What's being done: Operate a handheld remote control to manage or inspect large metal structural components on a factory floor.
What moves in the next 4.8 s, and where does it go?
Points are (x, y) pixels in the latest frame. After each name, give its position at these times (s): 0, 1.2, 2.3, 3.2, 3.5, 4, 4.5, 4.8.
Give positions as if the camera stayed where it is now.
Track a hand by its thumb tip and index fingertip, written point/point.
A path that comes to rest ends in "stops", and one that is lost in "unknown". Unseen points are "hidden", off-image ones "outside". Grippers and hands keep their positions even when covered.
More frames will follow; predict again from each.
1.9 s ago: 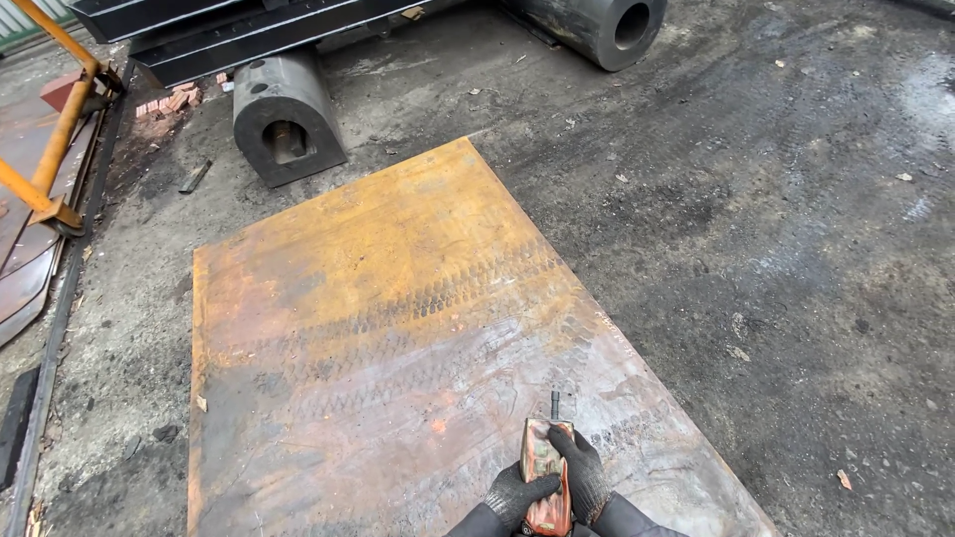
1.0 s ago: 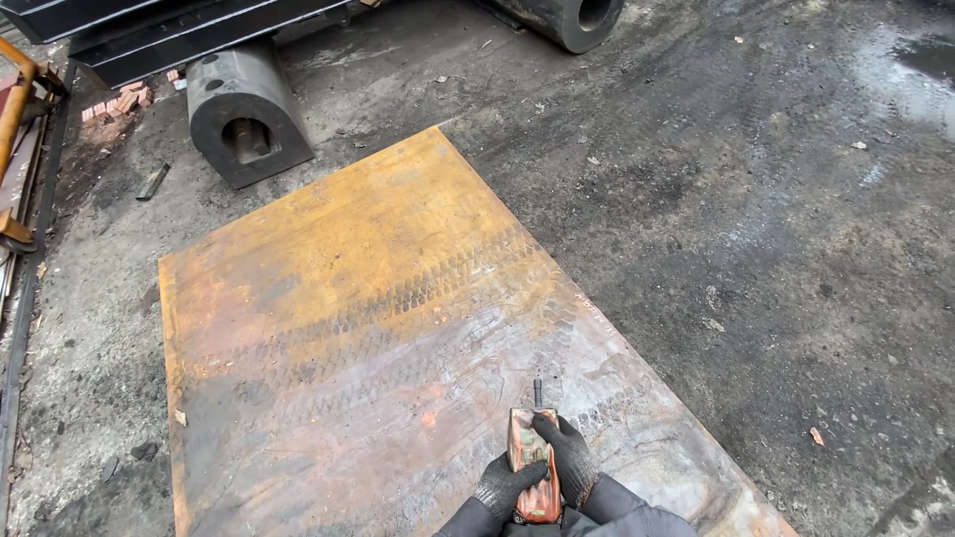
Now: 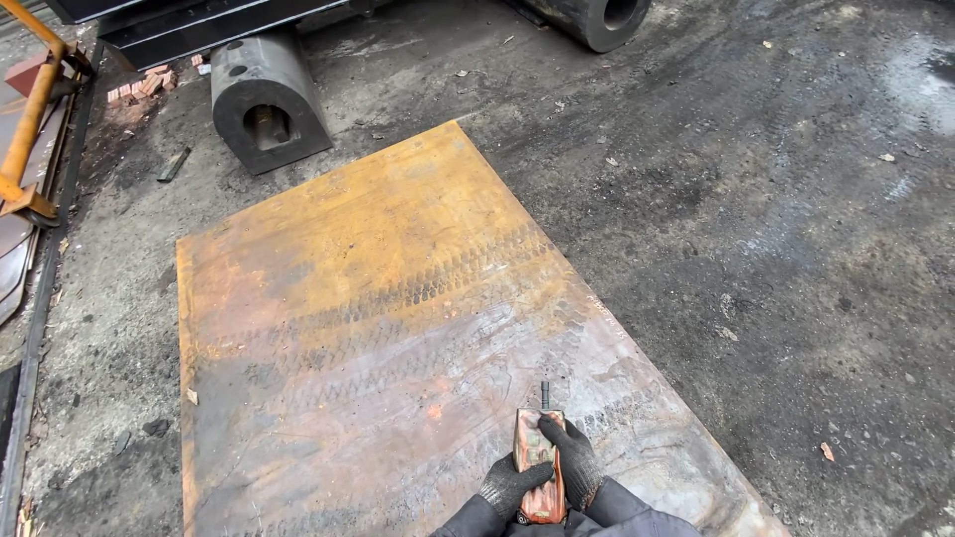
right hand: (546, 425)/(541, 422) (547, 425)/(542, 421) (552, 430)/(548, 425) (554, 430)/(549, 427) (550, 429)/(545, 425) (552, 432)/(545, 428) (549, 433)/(544, 429) (553, 434)/(556, 436)

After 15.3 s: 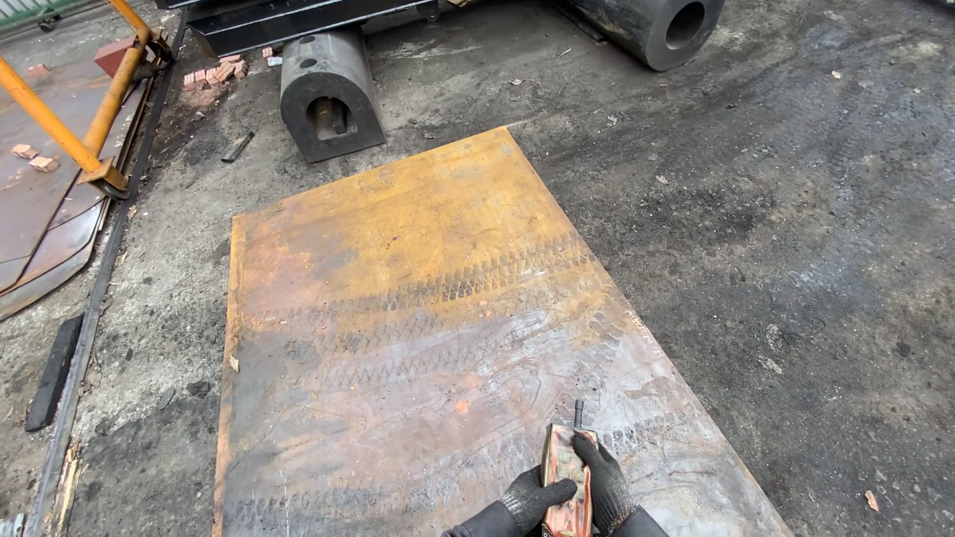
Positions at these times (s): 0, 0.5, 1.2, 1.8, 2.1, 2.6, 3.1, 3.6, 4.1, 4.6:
right hand: (580, 443)/(570, 439) (581, 442)/(571, 440) (577, 441)/(569, 436) (577, 441)/(569, 438) (579, 442)/(569, 437) (577, 442)/(569, 437) (573, 441)/(565, 439) (575, 446)/(567, 439) (574, 458)/(568, 458) (575, 465)/(569, 461)

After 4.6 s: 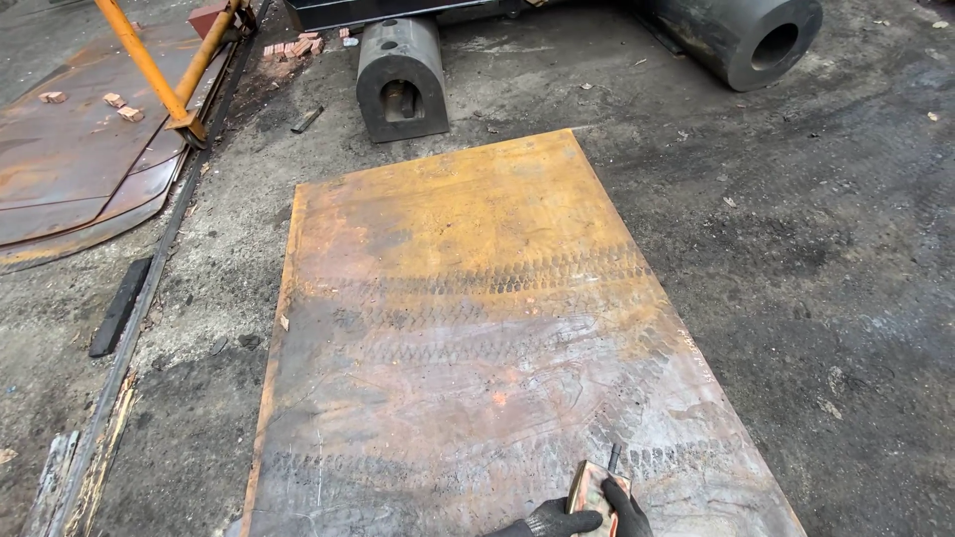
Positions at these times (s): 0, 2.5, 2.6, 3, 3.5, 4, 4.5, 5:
orange handheld remote control: (595, 509) outside outside outside outside outside outside outside
left hand: (592, 516)/(588, 509) outside outside outside outside outside outside outside

